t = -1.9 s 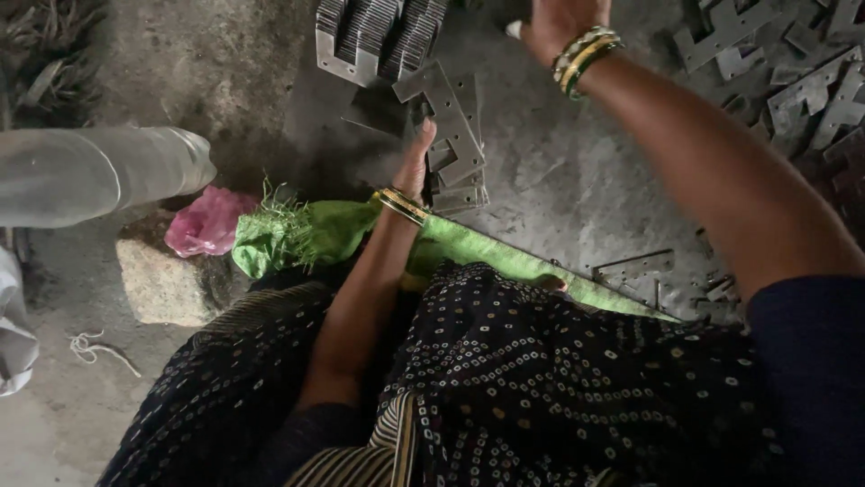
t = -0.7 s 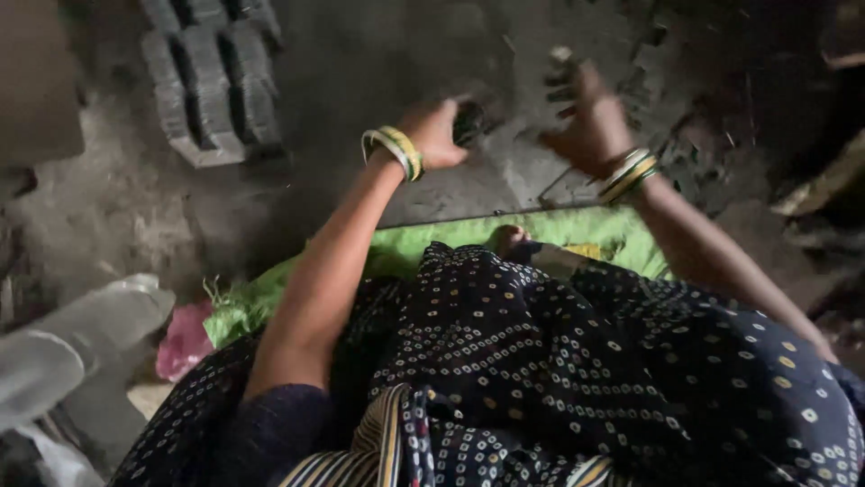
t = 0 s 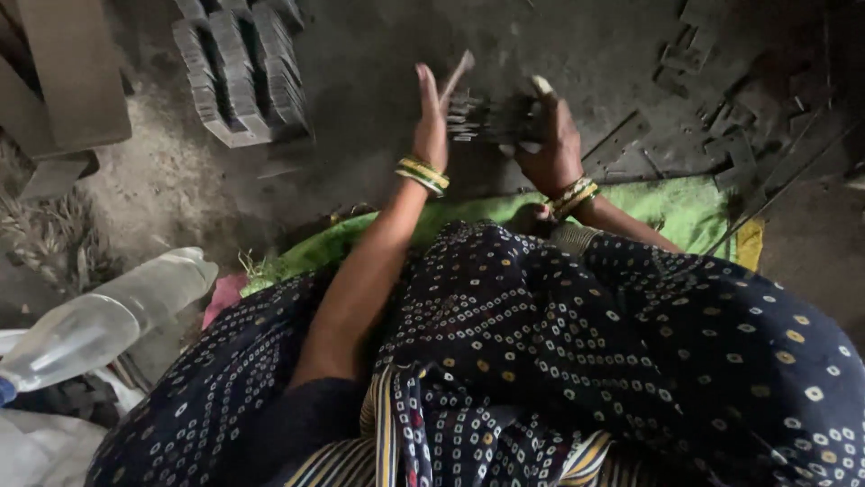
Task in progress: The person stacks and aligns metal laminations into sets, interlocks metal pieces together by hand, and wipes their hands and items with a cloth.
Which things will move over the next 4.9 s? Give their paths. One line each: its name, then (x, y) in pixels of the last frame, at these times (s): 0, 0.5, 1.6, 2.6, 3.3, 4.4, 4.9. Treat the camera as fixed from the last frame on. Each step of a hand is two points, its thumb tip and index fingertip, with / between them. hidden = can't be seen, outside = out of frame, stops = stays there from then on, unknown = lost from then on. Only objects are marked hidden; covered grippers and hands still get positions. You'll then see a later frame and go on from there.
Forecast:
small stack of E-shaped metal laminations: (487, 119) (495, 127) (492, 157) (261, 162) (264, 126) (257, 160) hidden
long row of stacked metal laminations: (241, 68) (241, 68) (241, 68) (241, 68) (241, 68) (241, 68) (193, 65)
left hand: (439, 99)/(459, 71) (440, 98)/(456, 68) (253, 134)/(130, 78) (236, 123)/(156, 77) (151, 117)/(159, 92) (103, 85)/(138, 52) (138, 44)/(135, 18)
right hand: (509, 146)/(540, 84) (511, 153)/(538, 91) (497, 179)/(510, 139) (301, 167)/(280, 133) (318, 155)/(315, 83) (275, 85)/(302, 3) (212, 30)/outside

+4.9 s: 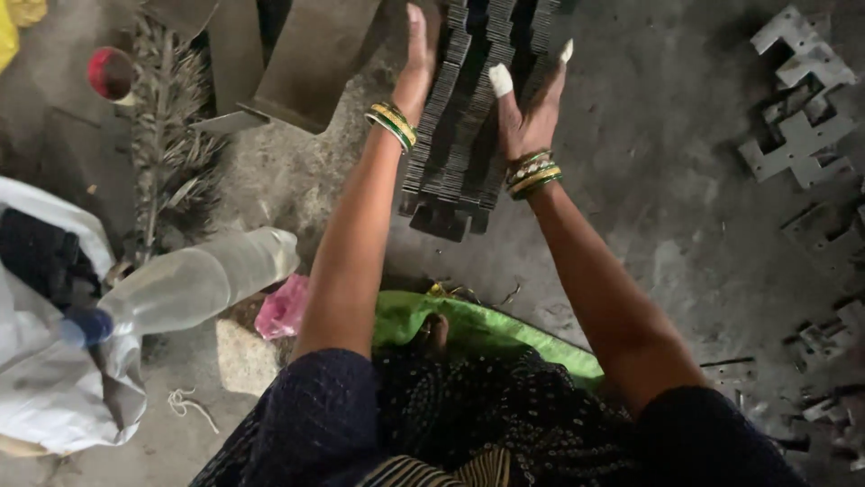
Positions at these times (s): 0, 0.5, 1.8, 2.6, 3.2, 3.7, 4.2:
long row of stacked metal laminations: (468, 95) (458, 92) (590, 274) stops
bundle of E-shaped metal laminations: hidden hidden (743, 219) (809, 105) outside outside (830, 189)
left hand: (412, 33)/(415, 7) outside (750, 238)/(743, 210) (777, 154)/(783, 97) outside outside (803, 175)/(814, 166)
right hand: (498, 76)/(569, 44) (515, 15)/outside (848, 332)/outside outside unknown

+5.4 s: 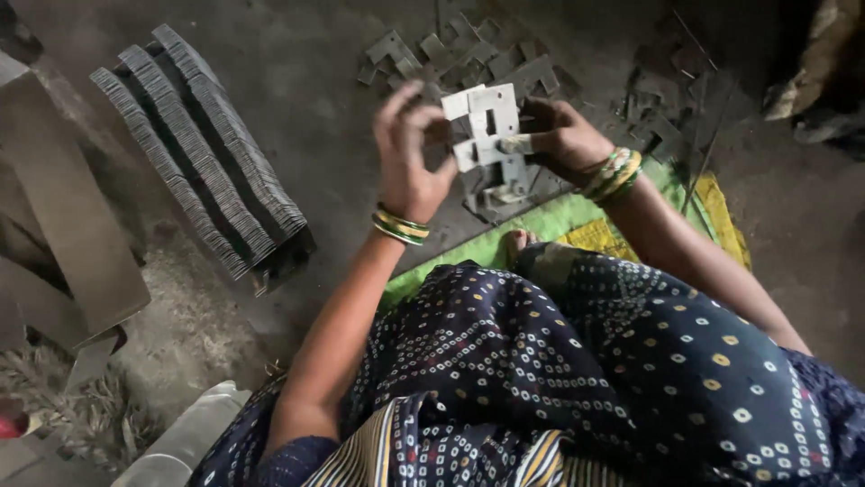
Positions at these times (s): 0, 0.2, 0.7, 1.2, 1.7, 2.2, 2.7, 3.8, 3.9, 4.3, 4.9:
bundle of E-shaped metal laminations: (489, 129) (451, 161) (417, 180) (427, 183) (413, 188) (417, 189) (425, 193) (419, 187) (417, 187) (422, 187) (412, 186)
left hand: (452, 149)/(439, 121) (425, 152)/(437, 141) (433, 187)/(408, 171) (421, 180)/(405, 173) (416, 180)/(398, 174) (418, 180)/(400, 176) (405, 163)/(429, 172) (405, 163)/(427, 165) (404, 164)/(430, 162) (392, 158)/(420, 154) (387, 161)/(410, 157)
right hand: (513, 145)/(493, 110) (470, 162)/(470, 124) (531, 103)/(499, 83) (467, 153)/(482, 118) (495, 168)/(490, 135) (494, 172)/(490, 150) (536, 168)/(513, 163) (509, 109)/(493, 80) (491, 149)/(478, 125) (482, 167)/(465, 164) (492, 165)/(481, 157)

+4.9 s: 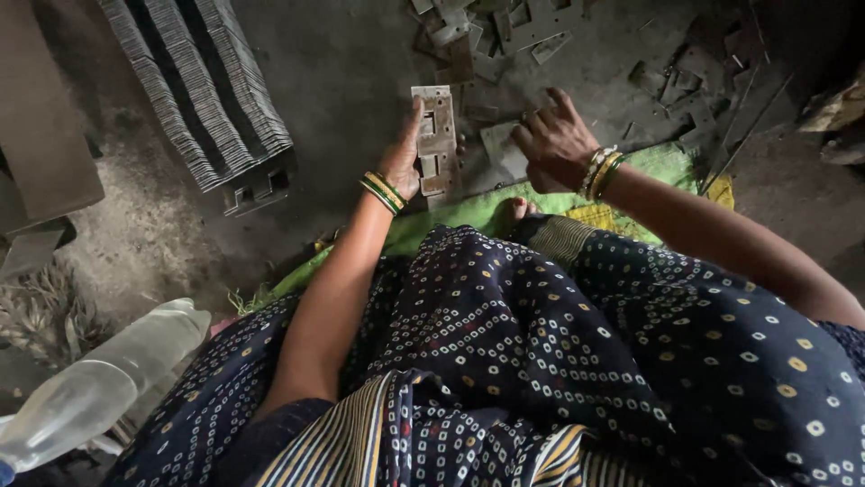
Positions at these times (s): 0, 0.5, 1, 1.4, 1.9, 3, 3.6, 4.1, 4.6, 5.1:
bundle of E-shaped metal laminations: (437, 142) (444, 159) (435, 121) (429, 112) (414, 117) (397, 119) (397, 124) (404, 122) (380, 132) (371, 122)
left hand: (417, 108)/(438, 109) (421, 109)/(443, 108) (414, 104)/(424, 94) (397, 87)/(433, 81) (369, 93)/(379, 76) (333, 83)/(379, 82) (345, 86)/(395, 81) (364, 94)/(392, 89) (331, 102)/(396, 103) (344, 99)/(375, 92)
right hand: (528, 137)/(519, 126) (524, 62)/(513, 31) (543, 44)/outside (508, 30)/outside outside (455, 82)/(430, 55) (476, 44)/outside (470, 46)/(464, 4) (462, 169)/(458, 159) (481, 161)/(459, 84)

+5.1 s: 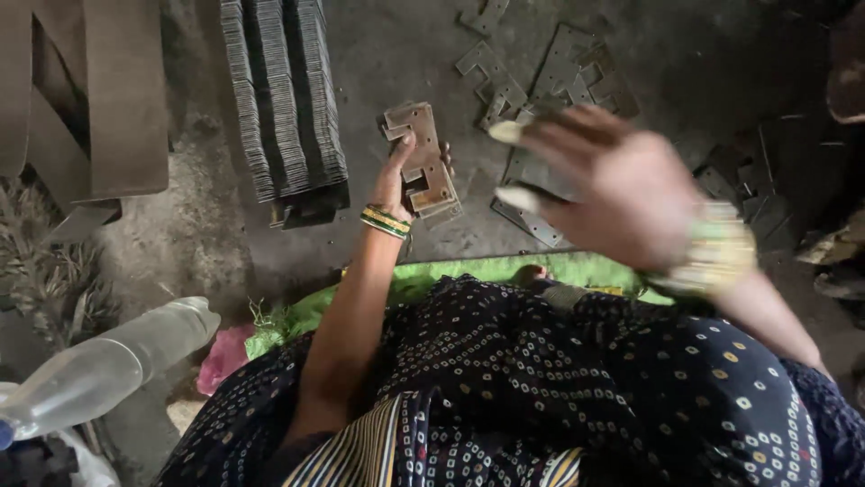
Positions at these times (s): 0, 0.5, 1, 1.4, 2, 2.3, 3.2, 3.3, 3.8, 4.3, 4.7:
bundle of E-shaped metal laminations: (423, 162) (430, 164) (420, 166) (418, 168) (417, 171) (419, 168) (415, 169) (411, 166) (414, 170) (414, 169) (412, 136)
left hand: (408, 139)/(431, 139) (425, 142)/(432, 140) (435, 149)/(431, 146) (439, 163)/(429, 157) (439, 163)/(422, 150) (439, 162)/(425, 151) (436, 163)/(423, 152) (433, 160)/(421, 150) (434, 163)/(420, 154) (434, 161)/(417, 154) (429, 161)/(404, 147)
right hand: (531, 206)/(527, 142) (568, 192)/(568, 118) (632, 174)/(618, 94) (577, 142)/(639, 73) (559, 169)/(605, 94) (562, 168)/(611, 91) (704, 174)/outside (711, 182)/outside (638, 231)/(664, 209) (650, 202)/(687, 167) (637, 215)/(669, 186)

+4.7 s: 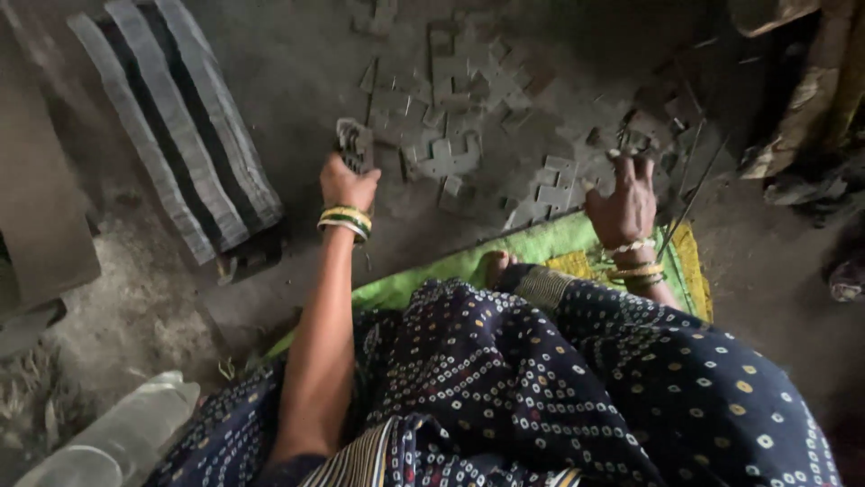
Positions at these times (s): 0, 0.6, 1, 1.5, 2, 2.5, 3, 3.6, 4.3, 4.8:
bundle of E-shaped metal laminations: (354, 146) (398, 171) (404, 174) (384, 185) (403, 175) (390, 181) (380, 174) (387, 167) (377, 158) (330, 172)
left hand: (377, 169)/(348, 158) (384, 188)/(379, 161) (398, 192)/(380, 174) (370, 191)/(368, 172) (386, 193)/(382, 165) (337, 162)/(349, 146) (312, 163)/(323, 136) (316, 160)/(317, 140) (190, 165)/(189, 159) (176, 216)/(184, 230)
right hand: (588, 189)/(613, 156) (550, 188)/(563, 142) (467, 208)/(434, 173) (416, 176)/(398, 155) (414, 185)/(397, 132) (423, 185)/(403, 134) (406, 180)/(384, 136) (416, 168)/(410, 94) (392, 162)/(389, 133) (320, 190)/(319, 157)

